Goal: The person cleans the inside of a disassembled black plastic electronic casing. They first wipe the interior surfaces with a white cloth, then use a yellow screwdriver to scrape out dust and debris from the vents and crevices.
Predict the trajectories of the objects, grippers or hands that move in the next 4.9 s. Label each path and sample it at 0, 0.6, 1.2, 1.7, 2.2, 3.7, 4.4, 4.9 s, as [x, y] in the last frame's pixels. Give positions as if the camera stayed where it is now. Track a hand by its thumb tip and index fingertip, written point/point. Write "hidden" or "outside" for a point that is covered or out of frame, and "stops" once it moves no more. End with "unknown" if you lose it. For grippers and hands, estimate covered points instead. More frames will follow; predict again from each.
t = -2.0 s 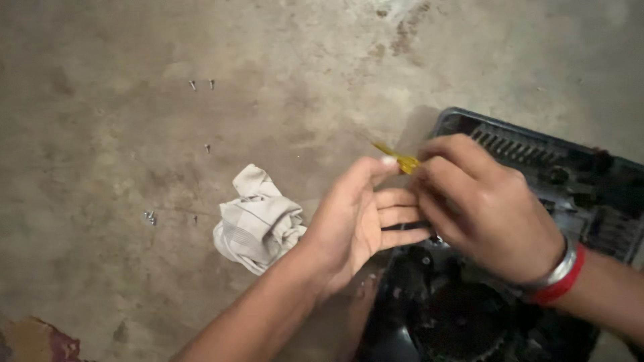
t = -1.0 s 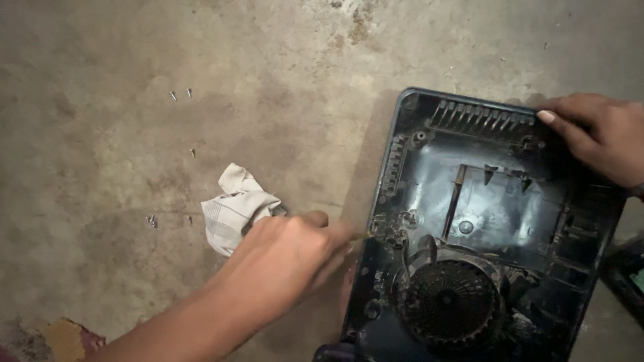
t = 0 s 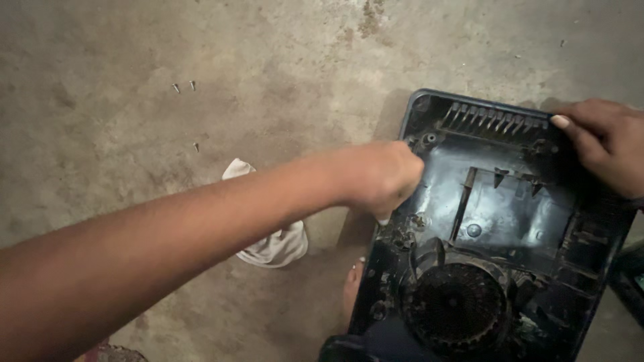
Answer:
left hand: [384, 211]/[389, 200] [360, 280]/[355, 269] [375, 198]/[382, 196] [373, 228]/[380, 217] [346, 249]/[351, 241] [392, 251]/[383, 259] [370, 244]/[365, 251] [372, 234]/[367, 239]
right hand: [557, 119]/[552, 111] [565, 117]/[562, 113] [554, 118]/[557, 114] [559, 118]/[557, 106] [557, 116]/[556, 106] [563, 116]/[558, 102] [563, 112]/[563, 99] [573, 102]/[569, 86]

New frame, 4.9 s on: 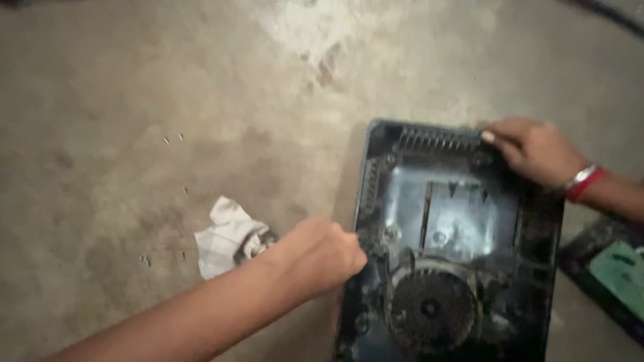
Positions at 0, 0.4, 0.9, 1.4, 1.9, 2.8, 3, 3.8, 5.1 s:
yellow screwdriver: hidden [378, 224] [463, 197] [539, 174] [542, 168] [579, 175] [570, 173] [583, 182] [552, 196]
left hand: [344, 263]/[340, 269] [376, 227]/[358, 225] [465, 195]/[465, 189] [455, 191]/[457, 161] [432, 162]/[429, 163] [392, 164]/[410, 111] [390, 195]/[417, 121] [381, 208]/[416, 124] [383, 186]/[425, 122]
right hand: [488, 137]/[484, 125] [488, 141]/[482, 131] [458, 209]/[448, 162] [536, 159]/[518, 163] [540, 158]/[526, 158] [559, 179]/[564, 170] [550, 180]/[557, 169] [574, 190]/[588, 174] [531, 195]/[537, 191]

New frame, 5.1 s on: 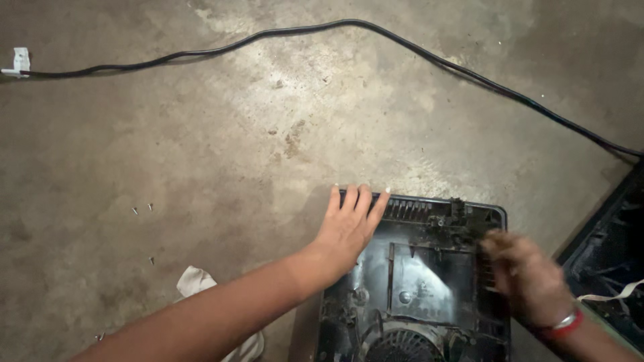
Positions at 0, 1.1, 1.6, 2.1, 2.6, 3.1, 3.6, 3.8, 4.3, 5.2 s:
yellow screwdriver: [500, 251] [566, 238] [542, 243] [589, 269] [592, 297] [614, 311] [618, 304] [607, 297] [571, 288] [584, 289]
black plastic casing with vents: [415, 302] [419, 307] [419, 304] [415, 302] [421, 305] [430, 311] [424, 317] stops
left hand: [351, 248]/[383, 190] [344, 251]/[380, 192] [353, 254]/[384, 189] [388, 265]/[413, 186] [447, 207]/[465, 191] [480, 213]/[491, 186] [471, 209]/[482, 191] [473, 209]/[484, 191] [481, 207]/[477, 201] [474, 209]/[476, 200]
right hand: [483, 251]/[487, 247] [562, 237]/[592, 229] [535, 247]/[565, 229] [580, 272]/[609, 267] [582, 295]/[610, 292] [600, 306]/[614, 299] [603, 307]/[612, 299] [596, 297]/[605, 290] [561, 289]/[569, 281] [564, 290]/[575, 285]

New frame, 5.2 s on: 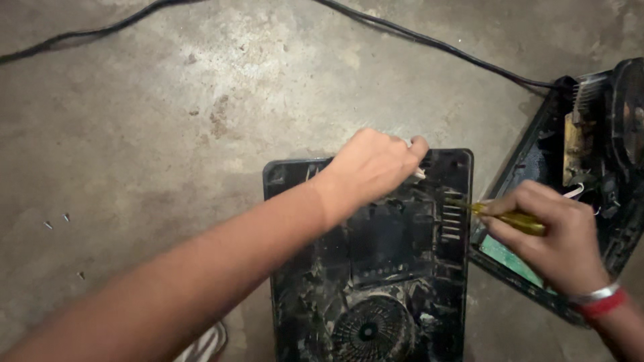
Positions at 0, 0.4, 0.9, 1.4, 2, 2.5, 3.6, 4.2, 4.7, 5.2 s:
yellow screwdriver: [503, 216] [510, 213] [501, 210] [499, 232] [461, 248] [433, 218] [434, 206] [437, 223] [443, 251] [478, 261]
black plastic casing with vents: [369, 271] [365, 272] [364, 274] [351, 264] [347, 258] [345, 255] [350, 256] [350, 259] [353, 261] [353, 283]
left hand: [404, 158]/[406, 149] [400, 160]/[403, 145] [400, 165]/[401, 148] [384, 207]/[368, 138] [336, 211]/[373, 140] [339, 201]/[374, 140] [346, 194]/[379, 141] [342, 202]/[378, 145] [350, 218]/[380, 143] [347, 180]/[352, 172]
right hand: [487, 221]/[495, 214] [507, 222]/[514, 215] [494, 212]/[500, 208] [485, 231]/[490, 227] [443, 242]/[456, 235] [422, 219]/[432, 212] [420, 201]/[428, 192] [424, 215]/[432, 206] [429, 238]/[437, 227] [457, 250]/[469, 255]

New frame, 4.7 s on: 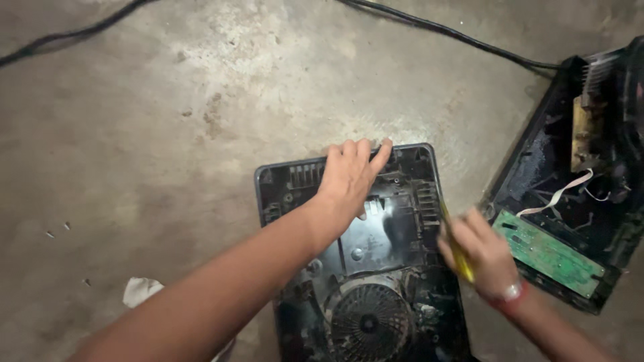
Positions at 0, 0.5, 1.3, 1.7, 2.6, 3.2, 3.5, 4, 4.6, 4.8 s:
yellow screwdriver: [455, 246] [491, 259] [465, 250] [436, 246] [379, 254] [410, 246] [492, 233] [463, 234] [465, 231] [459, 236]
black plastic casing with vents: [362, 259] [364, 281] [387, 293] [386, 299] [386, 284] [390, 282] [391, 284] [386, 292] [383, 298] [381, 298]
left hand: [358, 215]/[387, 138] [353, 178]/[359, 168] [272, 276]/[261, 270] [300, 219]/[300, 212] [287, 222]/[300, 211] [288, 220]/[302, 209] [289, 221]/[302, 211] [283, 219]/[297, 211] [366, 289]/[348, 208] [367, 292]/[348, 208]
right hand: [440, 233]/[448, 223] [469, 248]/[481, 253] [447, 248]/[457, 244] [425, 251]/[428, 241] [370, 246]/[375, 244] [398, 235]/[401, 233] [467, 219]/[471, 218] [452, 227]/[453, 224] [448, 223]/[458, 222] [447, 229]/[456, 224]

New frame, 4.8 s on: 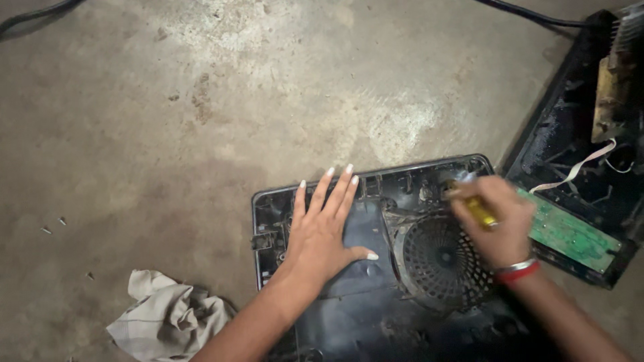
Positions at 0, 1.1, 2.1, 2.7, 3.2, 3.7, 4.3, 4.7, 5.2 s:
yellow screwdriver: [471, 203] [474, 201] [446, 204] [400, 213] [404, 211] [433, 200] [388, 203] [399, 200] [393, 200]
left hand: [374, 262]/[353, 178] [378, 268]/[356, 179] [324, 257]/[294, 172] [323, 258]/[283, 175] [322, 263]/[282, 174] [322, 267]/[281, 173] stops
right hand: [458, 196]/[468, 190] [457, 193]/[473, 194] [428, 207]/[429, 197] [388, 217]/[381, 205] [388, 209]/[386, 200] [417, 193]/[420, 194] [372, 200]/[373, 196] [383, 193]/[390, 191] [374, 197]/[379, 195]

